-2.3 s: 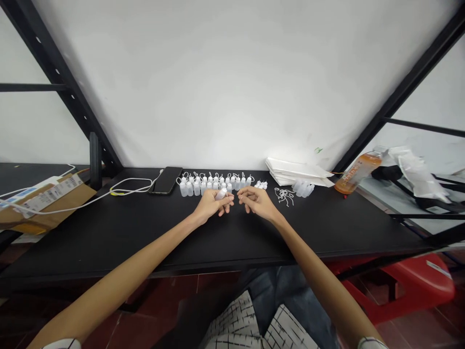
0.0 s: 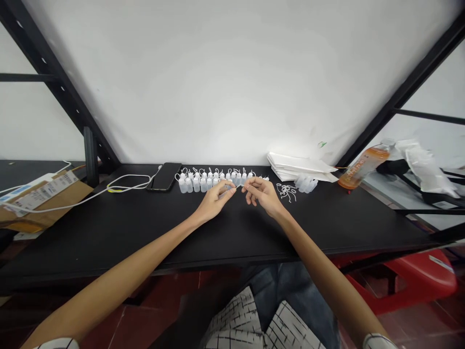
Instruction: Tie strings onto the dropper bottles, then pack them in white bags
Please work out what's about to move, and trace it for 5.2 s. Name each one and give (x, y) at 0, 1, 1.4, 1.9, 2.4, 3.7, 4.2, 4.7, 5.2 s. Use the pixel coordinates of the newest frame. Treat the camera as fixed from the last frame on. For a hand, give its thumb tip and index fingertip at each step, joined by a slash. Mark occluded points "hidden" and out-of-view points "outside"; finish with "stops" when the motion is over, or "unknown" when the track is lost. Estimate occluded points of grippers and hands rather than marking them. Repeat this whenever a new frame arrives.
small dropper bottle with white cap and string: (226, 192) (228, 193) (227, 195) (226, 196) (227, 196) (242, 194) (234, 186) stops
left hand: (236, 190)/(236, 189) (236, 192)/(237, 196) (237, 192)/(237, 198) (238, 193)/(235, 200) (239, 193)/(236, 200) (239, 207)/(236, 202) (237, 207)/(231, 206) stops
right hand: (245, 184)/(247, 188) (241, 189)/(242, 192) (239, 191)/(241, 194) (238, 192)/(241, 196) (238, 193)/(239, 197) (245, 182)/(247, 185) (238, 175)/(237, 177) (238, 175)/(237, 178) (270, 167)/(267, 167)

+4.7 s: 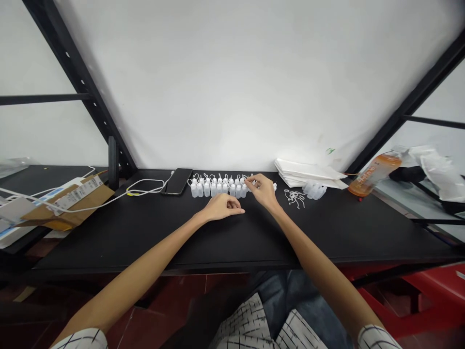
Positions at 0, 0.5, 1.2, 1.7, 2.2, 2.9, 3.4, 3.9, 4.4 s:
small translucent dropper bottle: hidden hidden hidden (317, 190) (309, 188) (238, 201) (239, 198) (241, 202) (241, 203)
short white string: hidden hidden hidden hidden hidden hidden (290, 188) (254, 198) (254, 207)
left hand: (246, 212)/(240, 212) (245, 210)/(240, 212) (245, 209)/(240, 212) (244, 209)/(239, 212) (246, 209)/(244, 210) (244, 203)/(245, 200) (243, 200)/(244, 200) (246, 201)/(246, 205) (245, 203)/(250, 204)
right hand: (247, 181)/(246, 184) (277, 173)/(275, 173) (303, 174)/(302, 173) (314, 187)/(315, 187) (299, 180)/(300, 183) (287, 186)/(287, 183) (288, 184)/(285, 185) (253, 193)/(251, 195) (247, 200)/(247, 202)

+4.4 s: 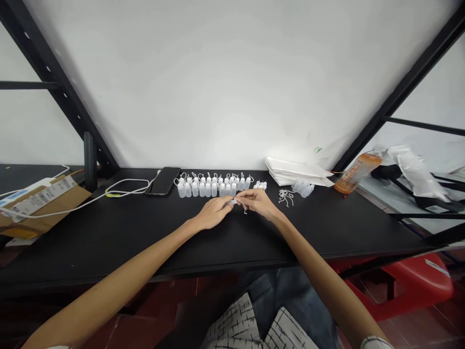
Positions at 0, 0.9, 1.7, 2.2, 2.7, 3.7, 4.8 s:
left hand: (234, 203)/(240, 203) (230, 204)/(238, 205) (234, 206)/(238, 196) (234, 199)/(236, 200) (235, 199)/(236, 206) (235, 200)/(232, 210) (236, 205)/(235, 201)

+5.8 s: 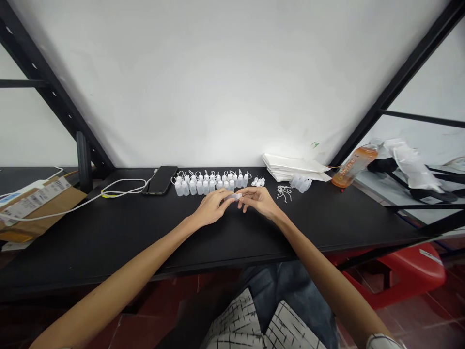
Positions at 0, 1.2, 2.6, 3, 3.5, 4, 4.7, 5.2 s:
short white string: (240, 197) (242, 198) (245, 199) (246, 198) (246, 200) (246, 202) (245, 213) (241, 203)

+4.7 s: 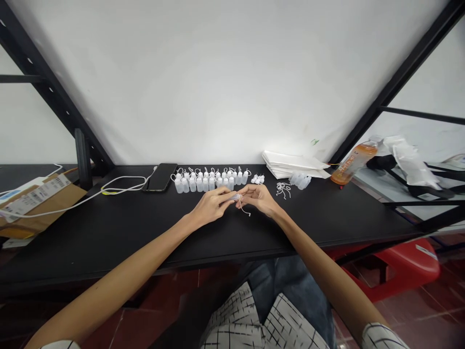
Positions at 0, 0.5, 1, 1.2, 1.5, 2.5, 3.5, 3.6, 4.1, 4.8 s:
short white string: (244, 209) (240, 200) (240, 197) (240, 197) (239, 197) (239, 198) (238, 201) (238, 198) (237, 187) (232, 192)
right hand: (240, 199)/(237, 196) (239, 199)/(238, 197) (239, 196)/(237, 194) (240, 194)/(236, 195) (239, 199)/(235, 196) (237, 201)/(234, 199) (236, 202)/(235, 201) (238, 198)/(236, 197) (262, 175)/(261, 177) (257, 181)/(257, 180)

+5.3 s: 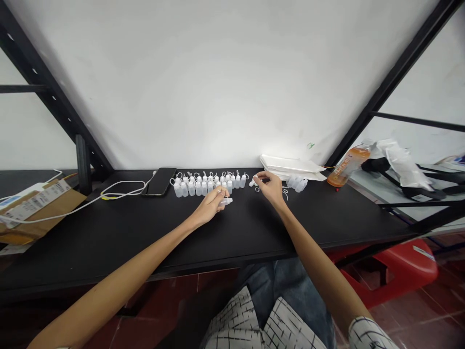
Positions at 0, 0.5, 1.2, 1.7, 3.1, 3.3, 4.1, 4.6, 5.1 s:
short white string: (225, 193) (225, 196) (227, 199) (226, 197) (225, 196) (226, 198) (236, 192) stops
white dropper cap: (252, 183) (232, 199) (231, 203) (231, 201) (230, 202) (230, 203) (231, 198) stops
left hand: (227, 190)/(228, 198) (223, 194)/(228, 198) (222, 197)/(228, 199) (221, 196)/(227, 198) (221, 196)/(226, 198) (221, 198)/(227, 199) (229, 197)/(230, 200) stops
right hand: (255, 178)/(255, 178) (232, 204)/(229, 199) (230, 201)/(233, 209) (230, 204)/(230, 201) (228, 202)/(231, 206) (229, 203)/(232, 210) (241, 187)/(241, 187) (239, 192)/(239, 192) (238, 193)/(237, 193)

